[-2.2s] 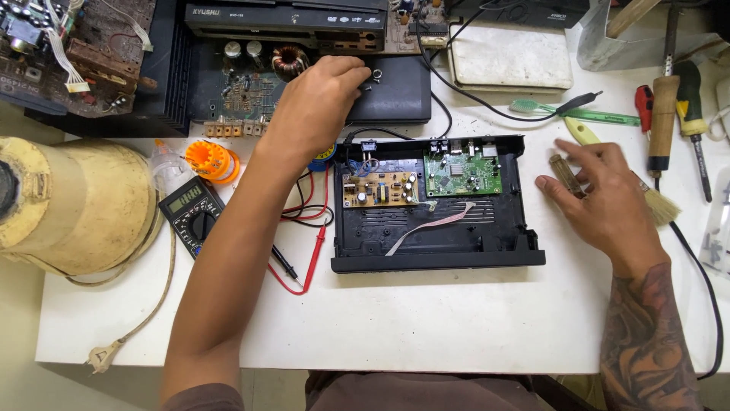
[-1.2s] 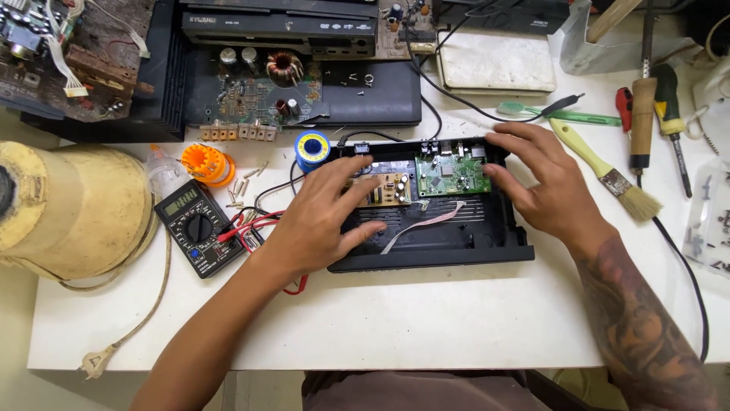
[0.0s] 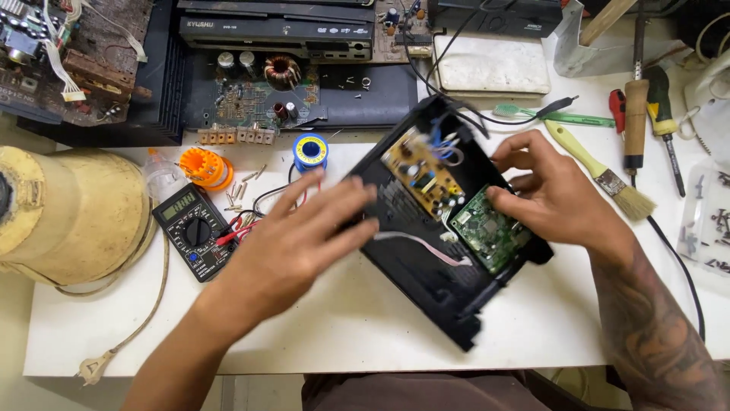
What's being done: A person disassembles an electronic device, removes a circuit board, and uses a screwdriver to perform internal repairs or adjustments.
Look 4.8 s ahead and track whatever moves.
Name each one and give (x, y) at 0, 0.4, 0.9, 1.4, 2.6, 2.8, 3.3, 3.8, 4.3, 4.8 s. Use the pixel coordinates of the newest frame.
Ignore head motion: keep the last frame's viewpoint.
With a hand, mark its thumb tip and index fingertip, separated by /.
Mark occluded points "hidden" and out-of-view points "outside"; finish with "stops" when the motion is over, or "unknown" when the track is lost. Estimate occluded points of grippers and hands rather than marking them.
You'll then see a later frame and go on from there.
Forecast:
open black set-top box with circuit boards: (443, 219) (447, 195) (434, 217) (430, 237) (432, 222) (432, 221) (443, 219) (451, 212) stops
clear amber-handled tester screwdriver: (563, 196) (563, 196) (563, 196) (552, 180) (585, 146) (575, 142) (496, 154) (465, 152) (479, 164) (462, 177)
left hand: (327, 227)/(370, 223) (395, 233)/(376, 149) (363, 201)/(380, 155) (385, 197)/(417, 161) (363, 181)/(368, 150) (374, 176)/(382, 154) (361, 170)/(393, 147) (378, 161)/(407, 150) stops
right hand: (488, 194)/(497, 163) (496, 219)/(523, 192) (498, 266)/(491, 267) (562, 196)/(573, 189) (577, 172)/(594, 121) (553, 158)/(592, 129) (485, 172)/(504, 122) (454, 174)/(440, 149) (463, 183)/(451, 163) (458, 183)/(434, 172)

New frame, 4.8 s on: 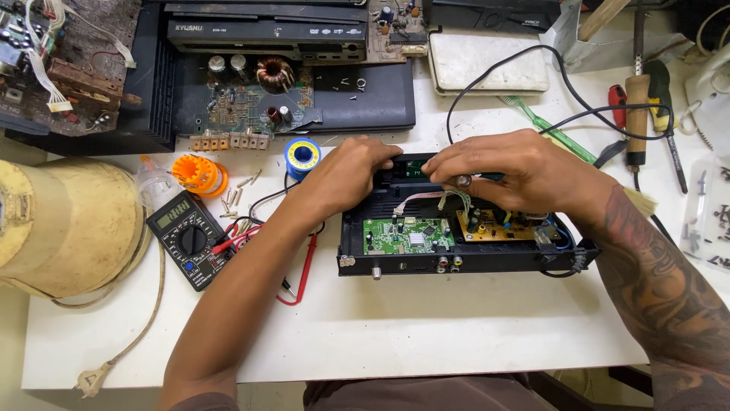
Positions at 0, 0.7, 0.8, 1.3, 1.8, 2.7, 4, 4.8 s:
clear amber-handled tester screwdriver: (461, 180) (581, 197) (575, 199) (543, 184) (543, 184) (543, 184) (543, 184) hidden
short red-handled screwdriver: (617, 105) (617, 105) (617, 105) (619, 106) hidden hidden (598, 55) (428, 181)
left hand: (375, 164)/(403, 156) (379, 161)/(400, 156) (382, 162)/(401, 156) (377, 162)/(399, 160) (383, 162)/(398, 157) (384, 160)/(394, 165) (381, 162)/(391, 169) (390, 165)/(402, 160)
right hand: (458, 187)/(433, 176) (554, 186)/(541, 161) (549, 189)/(538, 161) (624, 97)/(616, 88) (633, 99)/(596, 103) (608, 92)/(599, 107) (619, 43)/(625, 48) (456, 201)/(426, 208)

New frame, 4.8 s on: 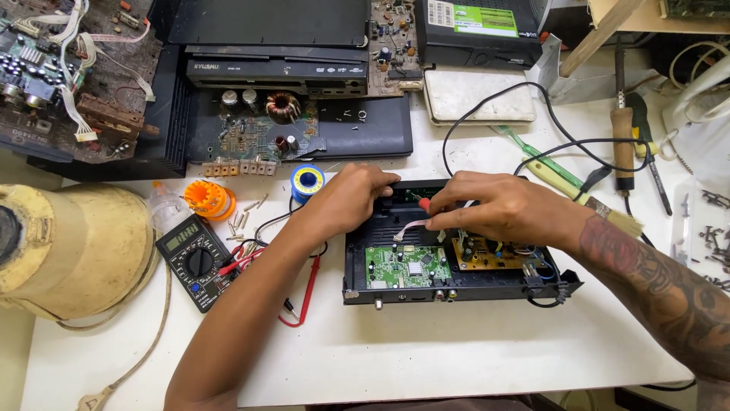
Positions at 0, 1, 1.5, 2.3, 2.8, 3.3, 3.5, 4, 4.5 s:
short red-handled screwdriver: (425, 204) (418, 204) (417, 204) (409, 212) (407, 201) (405, 199) (405, 204) (407, 229) (404, 229)
right hand: (452, 223)/(424, 229) (441, 219)/(412, 230) (441, 218)/(411, 230) (423, 229)/(397, 241) (412, 241)/(393, 248) (414, 240)/(399, 249) (410, 244)/(394, 255) (410, 252)/(401, 247) (416, 241)/(393, 249)

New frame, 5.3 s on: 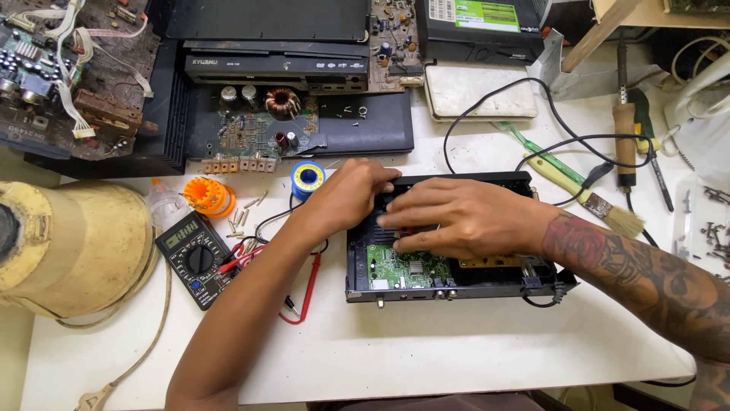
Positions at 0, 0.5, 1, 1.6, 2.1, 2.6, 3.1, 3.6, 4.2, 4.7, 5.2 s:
short red-handled screwdriver: (406, 231) (409, 228) (413, 232) (409, 223) (412, 218) (413, 218) hidden hidden (426, 218) (510, 183) (513, 184)
left hand: (392, 188)/(402, 183) (392, 187)/(403, 183) (393, 187)/(403, 181) (394, 193)/(403, 183) (395, 200)/(405, 175) (414, 191)/(420, 191) (424, 187)/(416, 193) (425, 182)/(419, 187) (424, 187)/(421, 187) (422, 197)/(419, 195) (425, 195)/(419, 192)
right hand: (415, 246)/(394, 253) (415, 237)/(401, 247) (417, 243)/(400, 253) (412, 251)/(398, 260) (417, 260)/(402, 260) (413, 259)/(397, 253) (408, 250)/(407, 242) (406, 244)/(409, 240) (426, 259)/(416, 254) (520, 226)/(514, 204) (521, 198)/(520, 184)

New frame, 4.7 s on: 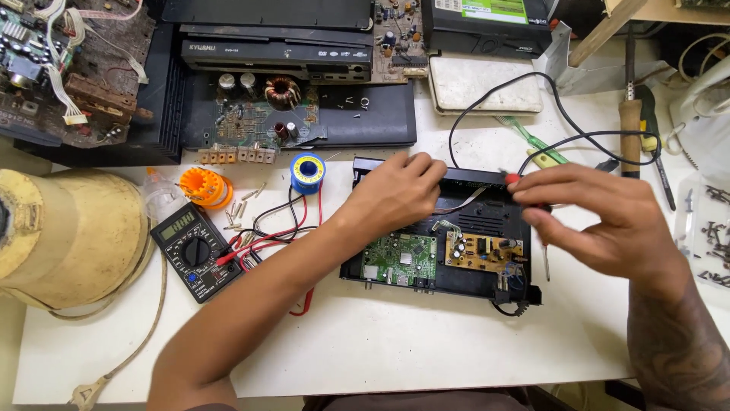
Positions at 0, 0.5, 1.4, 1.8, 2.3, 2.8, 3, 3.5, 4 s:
short red-handled screwdriver: (514, 180) (517, 182) (516, 189) (507, 189) (508, 194) (509, 196) (514, 194) (527, 192) (539, 186)
left hand: (423, 192)/(420, 190) (425, 190)/(420, 187) (423, 191)/(412, 188) (422, 194)/(409, 187) (425, 189)/(419, 185) (435, 196)/(442, 193) (421, 152)/(424, 157) (313, 123)/(341, 104) (360, 109)/(354, 91)
right hand: (523, 224)/(518, 202) (525, 196)/(525, 181) (531, 191)/(529, 182) (525, 198)/(523, 187) (526, 198)/(524, 189) (527, 199)/(525, 188) (538, 197)/(533, 187) (552, 193)/(548, 184) (567, 196)/(563, 178)

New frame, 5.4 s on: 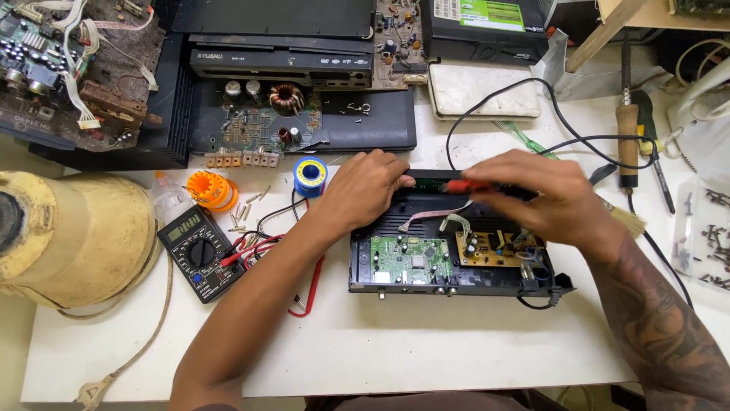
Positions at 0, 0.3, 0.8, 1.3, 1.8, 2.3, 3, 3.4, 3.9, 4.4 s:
open black set-top box with circuit boards: (451, 234) (445, 238) (434, 232) (444, 232) stops
short red-handled screwdriver: (464, 186) (528, 157) (543, 161) (492, 181) (483, 178) (501, 169) (495, 172) (492, 172) stops
left hand: (412, 180)/(396, 184) (405, 185)/(391, 185) (383, 182)/(368, 185) (382, 198)/(374, 196) (396, 194)/(376, 190) (401, 185)/(392, 184) stops
right hand: (478, 206)/(470, 176) (530, 168)/(548, 160) (546, 168)/(534, 151) (498, 194)/(492, 175) (486, 189)/(480, 173) (507, 181)/(497, 170) (500, 183)/(500, 176) (498, 185)/(498, 176) (490, 186)/(499, 174) (487, 174)/(495, 173)

